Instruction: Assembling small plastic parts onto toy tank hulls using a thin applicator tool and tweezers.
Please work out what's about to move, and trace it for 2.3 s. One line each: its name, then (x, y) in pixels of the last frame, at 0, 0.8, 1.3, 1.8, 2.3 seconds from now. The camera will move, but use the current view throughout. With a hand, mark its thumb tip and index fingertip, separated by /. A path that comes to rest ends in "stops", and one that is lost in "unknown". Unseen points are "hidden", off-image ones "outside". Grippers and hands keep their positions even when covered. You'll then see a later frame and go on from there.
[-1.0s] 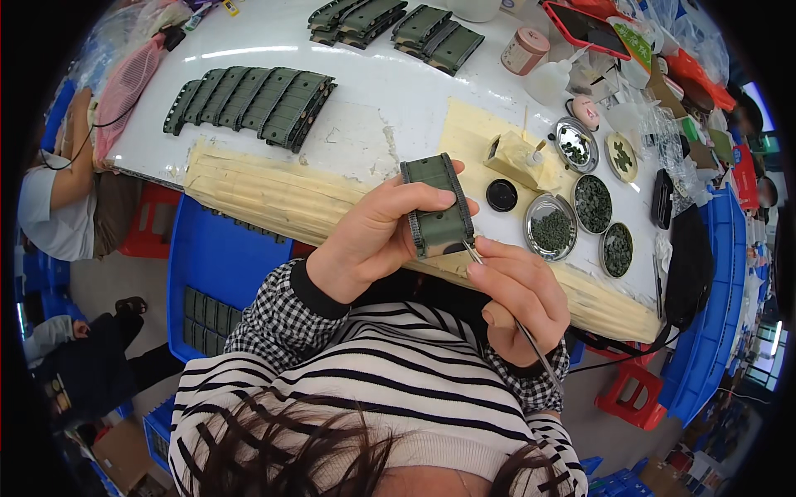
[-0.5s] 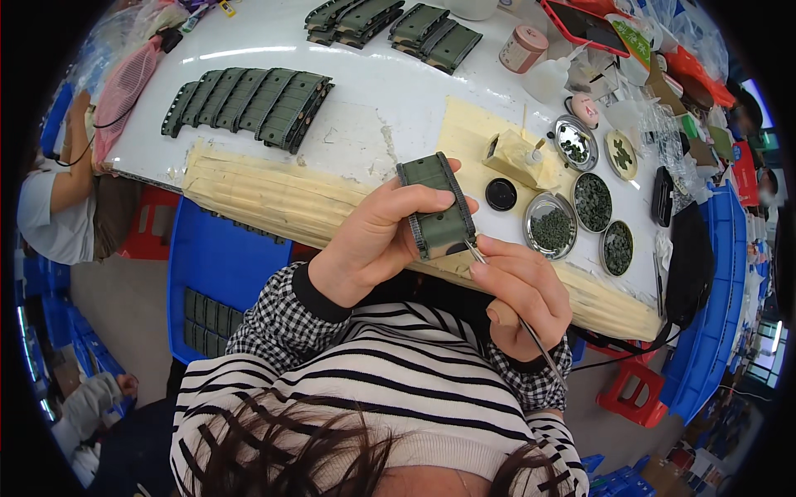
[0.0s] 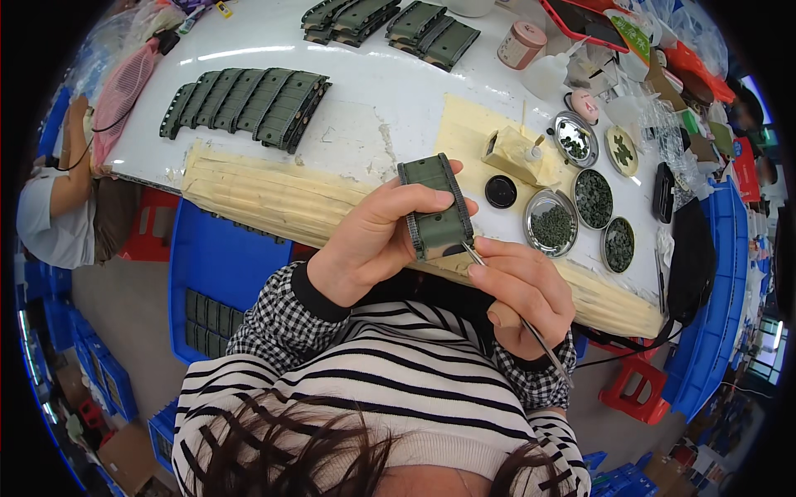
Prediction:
green toy tank hull: (435, 207) (431, 200) (455, 219) (475, 254) (469, 248)
metal tweezers: (520, 316) (590, 243) (597, 247) (558, 266) (562, 270)
left hand: (439, 193)/(459, 170) (445, 204)/(446, 164) (463, 204)/(475, 207) (474, 198)/(493, 232) (466, 198)/(471, 235)
right hand: (470, 307)/(476, 266) (558, 223)/(554, 217) (573, 226)/(554, 219) (509, 253)/(506, 226) (530, 259)/(510, 235)

